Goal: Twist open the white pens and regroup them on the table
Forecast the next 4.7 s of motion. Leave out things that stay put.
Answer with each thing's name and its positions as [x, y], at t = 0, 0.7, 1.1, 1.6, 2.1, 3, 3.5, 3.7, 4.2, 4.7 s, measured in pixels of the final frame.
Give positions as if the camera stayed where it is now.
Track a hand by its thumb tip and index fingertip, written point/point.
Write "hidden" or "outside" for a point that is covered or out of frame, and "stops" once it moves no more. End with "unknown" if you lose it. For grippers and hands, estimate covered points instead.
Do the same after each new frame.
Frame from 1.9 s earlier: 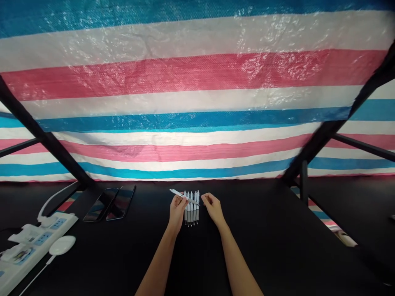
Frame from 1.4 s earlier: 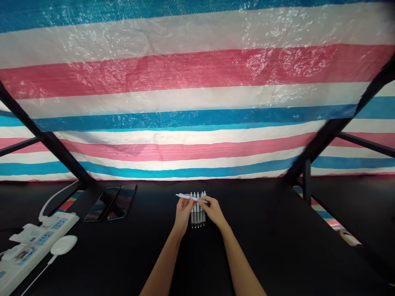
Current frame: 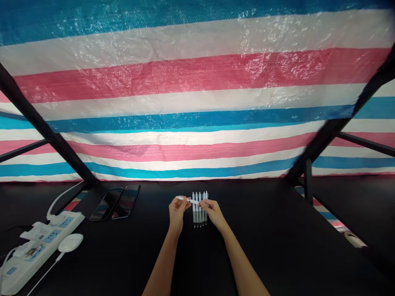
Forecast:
white pen with grey grip: [191, 201] [190, 199] [190, 200] [189, 199] [189, 200] [190, 199] [187, 199] [182, 199] [183, 198] [187, 198]
left hand: [186, 197]/[186, 198] [185, 196]/[185, 197] [185, 196]/[184, 197] [184, 196]/[184, 197] [185, 196]/[185, 200] [187, 197]/[186, 196] [182, 195]/[182, 197] [178, 195]/[178, 197] [178, 195]/[179, 196] [182, 195]/[182, 196]
right hand: [199, 201]/[199, 209] [204, 198]/[202, 206] [205, 199]/[202, 203] [203, 201]/[200, 197] [202, 200]/[199, 204] [203, 200]/[201, 199] [205, 200]/[203, 198] [211, 197]/[208, 197] [210, 196]/[208, 198] [205, 199]/[203, 198]

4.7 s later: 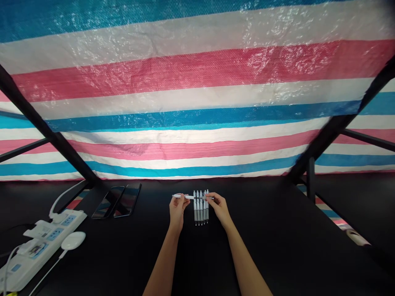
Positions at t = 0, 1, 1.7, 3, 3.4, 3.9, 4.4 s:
white pen with grey grip: [188, 197] [191, 198] [191, 198] [189, 198] [190, 199] [190, 199] [190, 205]
left hand: [184, 193]/[183, 195] [187, 194]/[186, 195] [186, 194]/[185, 194] [185, 195]/[185, 195] [186, 195]/[185, 192] [185, 195]/[182, 193] [186, 195]/[181, 186]
right hand: [206, 197]/[205, 196] [203, 200]/[201, 197] [204, 201]/[204, 194] [205, 200]/[203, 198] [205, 199]/[203, 201] [203, 200]/[204, 209] [211, 193]/[208, 201]

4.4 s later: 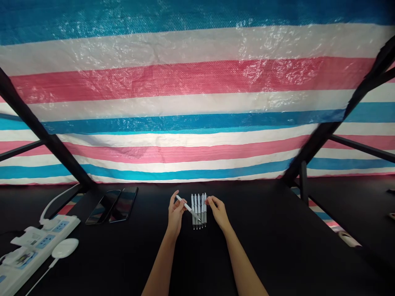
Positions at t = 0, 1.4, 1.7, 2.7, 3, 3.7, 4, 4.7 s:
white pen with grey grip: [188, 208] [186, 212] [173, 210] [170, 209] stops
white pen with grey grip: [193, 210] [193, 210] [193, 210] [193, 210] [192, 211] [188, 207] [183, 202] [191, 201]
left hand: [184, 198]/[179, 189] [184, 198]/[179, 188] [175, 198]/[171, 193] [189, 206]/[190, 204] [190, 211]/[194, 204] [189, 206]/[191, 206] [187, 202]/[187, 201] [184, 201]/[181, 192]
right hand: [209, 196]/[206, 204] [208, 197]/[205, 205] [207, 197]/[205, 206] [215, 207]/[215, 200] [214, 208]/[214, 202] [213, 203]/[211, 199] [198, 206]/[196, 203] [204, 199]/[203, 208]

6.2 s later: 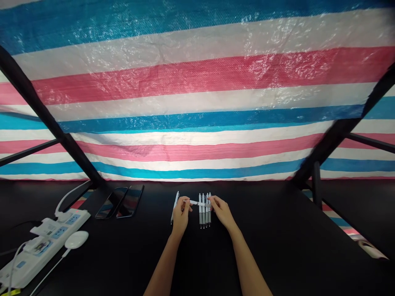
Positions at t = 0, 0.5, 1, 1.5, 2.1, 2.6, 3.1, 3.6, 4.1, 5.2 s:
left hand: [189, 199]/[190, 200] [186, 197]/[187, 197] [188, 198]/[189, 197] [188, 197]/[188, 197] [188, 198]/[186, 216] [184, 196]/[181, 216] [184, 197]/[180, 215] [184, 197]/[180, 215] [186, 198]/[181, 215] [188, 197]/[187, 208]
right hand: [210, 197]/[207, 202] [210, 198]/[208, 194] [212, 195]/[207, 195] [209, 198]/[205, 197] [210, 201]/[207, 202] [219, 200]/[215, 201] [224, 199]/[221, 201] [222, 199]/[219, 202] [211, 201]/[209, 203] [208, 199]/[205, 199]

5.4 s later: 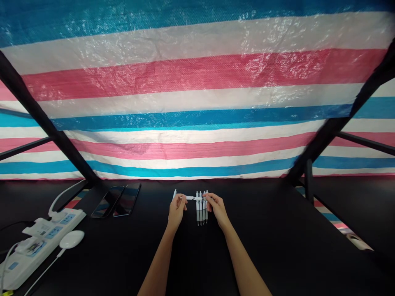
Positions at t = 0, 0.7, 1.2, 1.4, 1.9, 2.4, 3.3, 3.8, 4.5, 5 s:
white pen with grey grip: [194, 198] [194, 198] [194, 199] [194, 199] [193, 198] [193, 198] [193, 199] [189, 200] [187, 211] [184, 210]
left hand: [186, 195]/[186, 198] [187, 198]/[187, 197] [184, 196]/[181, 194] [184, 196]/[181, 195] [183, 195]/[181, 195] [182, 195]/[180, 195] [181, 195]/[180, 195] [179, 194]/[176, 189] [184, 195]/[183, 189] [182, 194]/[179, 185]
right hand: [205, 195]/[202, 197] [206, 193]/[202, 196] [204, 198]/[204, 204] [206, 196]/[203, 202] [209, 194]/[205, 201] [207, 197]/[207, 201] [206, 197]/[210, 209] [198, 204]/[200, 214] [206, 196]/[205, 205] [207, 195]/[206, 203]

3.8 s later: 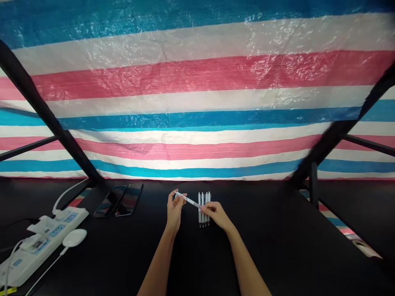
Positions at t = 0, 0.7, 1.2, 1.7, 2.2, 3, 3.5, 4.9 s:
white pen with grey grip: [191, 201] [189, 213] [186, 211] [187, 213] [186, 211] [182, 205] [176, 205] [179, 203]
left hand: [182, 194]/[178, 189] [187, 196]/[186, 190] [184, 195]/[181, 186] [186, 196]/[186, 188] [186, 196]/[181, 188] [185, 204]/[187, 195] [178, 202]/[180, 196] [181, 200]/[182, 195]
right hand: [201, 206]/[203, 216] [208, 198]/[207, 206] [209, 197]/[208, 205] [209, 197]/[208, 205] [209, 197]/[209, 205] [209, 197]/[208, 205] [209, 198]/[209, 206] [212, 203]/[210, 204]

